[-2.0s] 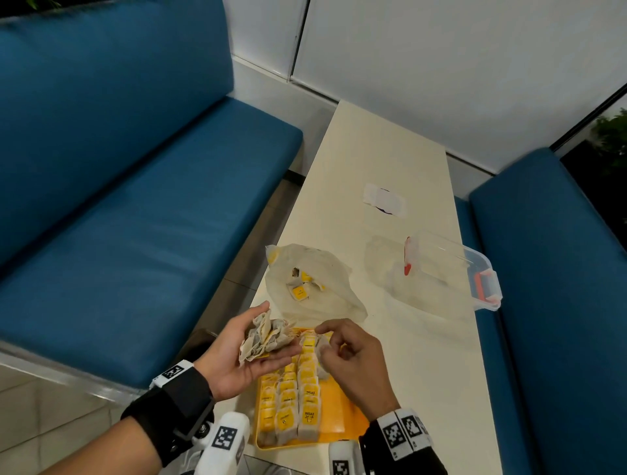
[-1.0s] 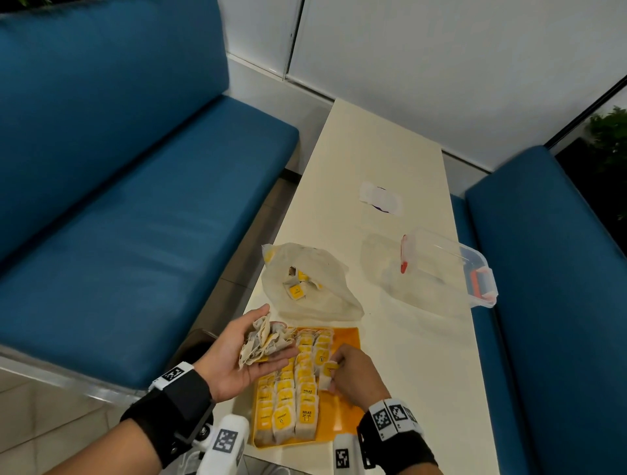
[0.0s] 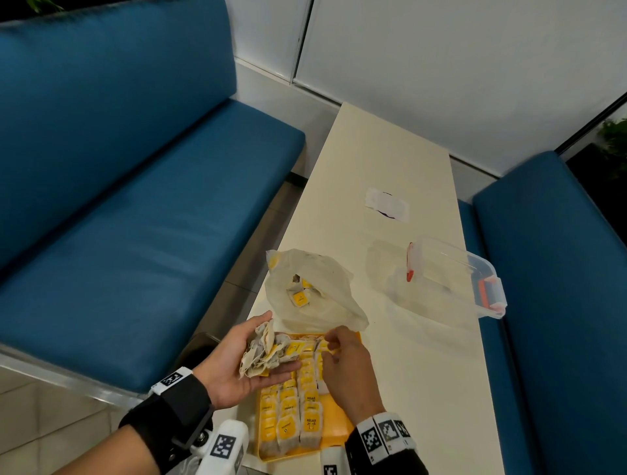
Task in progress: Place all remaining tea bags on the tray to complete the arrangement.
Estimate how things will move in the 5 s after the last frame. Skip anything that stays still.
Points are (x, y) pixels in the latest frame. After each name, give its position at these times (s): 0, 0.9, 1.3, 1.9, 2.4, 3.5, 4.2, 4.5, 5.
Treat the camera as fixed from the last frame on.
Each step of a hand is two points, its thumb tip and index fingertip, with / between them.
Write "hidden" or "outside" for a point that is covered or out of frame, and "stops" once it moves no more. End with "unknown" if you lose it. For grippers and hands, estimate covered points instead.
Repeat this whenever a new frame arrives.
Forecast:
yellow-tagged tea bag: hidden (308, 346) (335, 368) (326, 387) (323, 390) hidden (324, 392) (324, 392) hidden
yellow-tagged tea bag: hidden hidden hidden hidden hidden (300, 345) (325, 340) (330, 346) (330, 402)
left hand: (275, 318)/(297, 347) (270, 318)/(291, 340) (274, 322)/(293, 343) (277, 321)/(295, 343) (274, 318)/(292, 345) (284, 308)/(306, 330) (272, 307)/(298, 327) (272, 311)/(295, 333) (276, 313)/(299, 336)
right hand: (327, 352)/(323, 338) (325, 344)/(324, 342) (349, 367)/(342, 364) (330, 388)/(332, 371) (329, 379)/(330, 379) (310, 354)/(302, 347) (335, 341)/(335, 338) (344, 352)/(345, 350) (341, 389)/(334, 387)

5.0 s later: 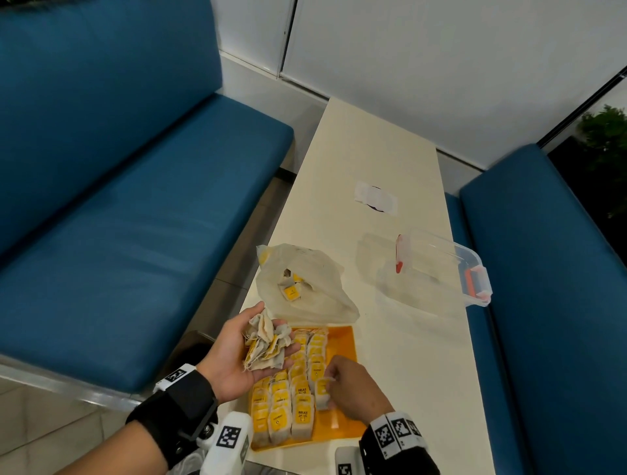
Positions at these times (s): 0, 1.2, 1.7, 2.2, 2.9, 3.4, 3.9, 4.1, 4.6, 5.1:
yellow-tagged tea bag: hidden hidden (278, 334) (296, 307) (328, 345) (326, 384) (320, 399) (321, 399) (317, 398) hidden
left hand: (267, 307)/(290, 329) (273, 309)/(293, 330) (277, 310)/(301, 330) (273, 308)/(296, 327) (269, 311)/(290, 329) (270, 312)/(291, 331) (270, 312)/(291, 331) (271, 312)/(291, 331) (272, 313)/(292, 333) (283, 310)/(302, 333)
right hand: (333, 379)/(326, 378) (318, 360)/(322, 351) (280, 332)/(282, 324) (307, 302)/(305, 302) (336, 342)/(335, 344) (333, 369)/(332, 370) (327, 389)/(320, 386) (328, 391)/(324, 378) (322, 391)/(320, 384) (286, 356)/(275, 320)

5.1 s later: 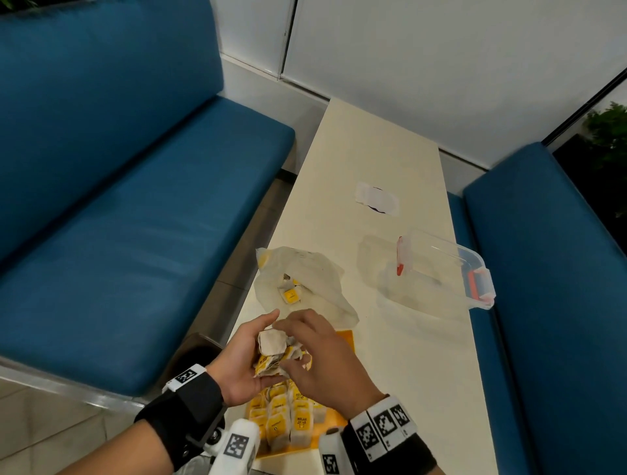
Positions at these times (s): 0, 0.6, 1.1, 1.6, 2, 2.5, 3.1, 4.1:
yellow-tagged tea bag: hidden (264, 337) (284, 310) (325, 363) (325, 410) (318, 413) stops
right hand: (283, 361)/(272, 325) (275, 344)/(266, 334) (296, 306)/(297, 307) (337, 352)/(338, 355) (336, 396)/(331, 399) (326, 399)/(322, 398) (321, 391)/(320, 392) (280, 353)/(278, 347)

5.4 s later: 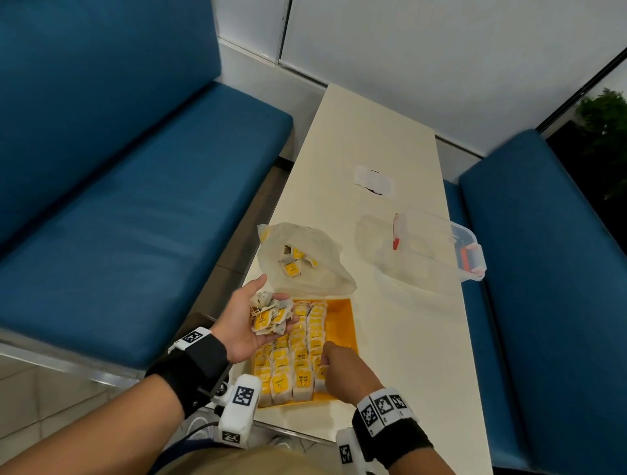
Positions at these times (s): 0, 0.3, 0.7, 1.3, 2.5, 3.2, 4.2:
bunch of tea bags: (271, 314) (271, 316) (272, 316) (277, 327) (272, 321) stops
yellow-tagged tea bag: hidden hidden hidden (287, 290) (319, 288) (327, 371) (317, 384)
left hand: (268, 278)/(290, 300) (270, 278)/(290, 301) (271, 278)/(291, 302) (281, 276)/(307, 305) (277, 284)/(294, 306) stops
right hand: (333, 369)/(324, 361) (325, 367)/(324, 355) (327, 362)/(323, 352) (278, 302)/(280, 290) (322, 300)/(320, 291) (338, 372)/(330, 365) (323, 385)/(325, 360)

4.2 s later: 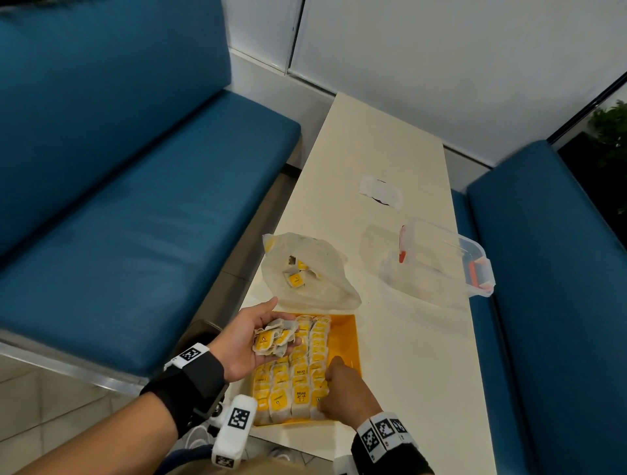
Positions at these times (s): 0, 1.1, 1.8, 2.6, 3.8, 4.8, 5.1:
yellow-tagged tea bag: (318, 404) hidden (335, 429) stops
yellow-tagged tea bag: hidden (290, 310) (293, 313) (340, 351) (336, 352) hidden hidden
yellow-tagged tea bag: hidden hidden hidden hidden hidden (300, 335) (315, 328)
orange tray: (307, 369) (307, 369) (307, 369) (308, 368) (302, 397) (307, 396) (307, 396)
left hand: (278, 301)/(296, 322) (296, 311)/(302, 319) (294, 303)/(296, 327) (270, 323)/(262, 302) (269, 341)/(265, 322) (298, 301)/(308, 329) (312, 319)/(315, 325)
right hand: (325, 402)/(328, 375) (304, 304)/(303, 306) (308, 310)/(301, 307) (354, 341)/(348, 346) (339, 347)/(349, 346) (308, 333)/(305, 334) (323, 322)/(324, 322)

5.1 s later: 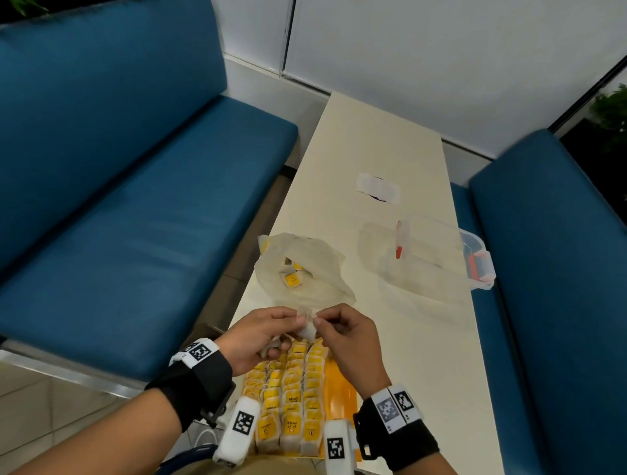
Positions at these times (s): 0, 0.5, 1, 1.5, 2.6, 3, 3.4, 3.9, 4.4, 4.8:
bunch of tea bags: (274, 346) (283, 347) (273, 349) (275, 349) (278, 334) (283, 329) (281, 325) (290, 327) (283, 323) (280, 330)
yellow-tagged tea bag: (308, 327) (311, 340) (329, 332) (336, 358) hidden hidden hidden (332, 357) (332, 357) hidden
yellow-tagged tea bag: hidden hidden hidden hidden hidden (304, 346) (299, 349) (320, 331) (335, 347) (330, 372)
left hand: (304, 317)/(309, 324) (312, 336)/(308, 348) (297, 333)/(308, 341) (299, 333)/(299, 337) (300, 308)/(313, 316) (304, 304)/(324, 311) (298, 299)/(318, 300) (318, 334)/(317, 333) (302, 327)/(303, 311) (297, 327)/(298, 320)
right hand: (315, 320)/(316, 321) (321, 332)/(316, 322) (338, 328)/(336, 327) (341, 352)/(342, 356) (317, 336)/(319, 318) (300, 332)/(294, 313) (299, 338)/(297, 322) (328, 327)/(329, 325) (343, 338)/(337, 341) (341, 366)/(334, 370)

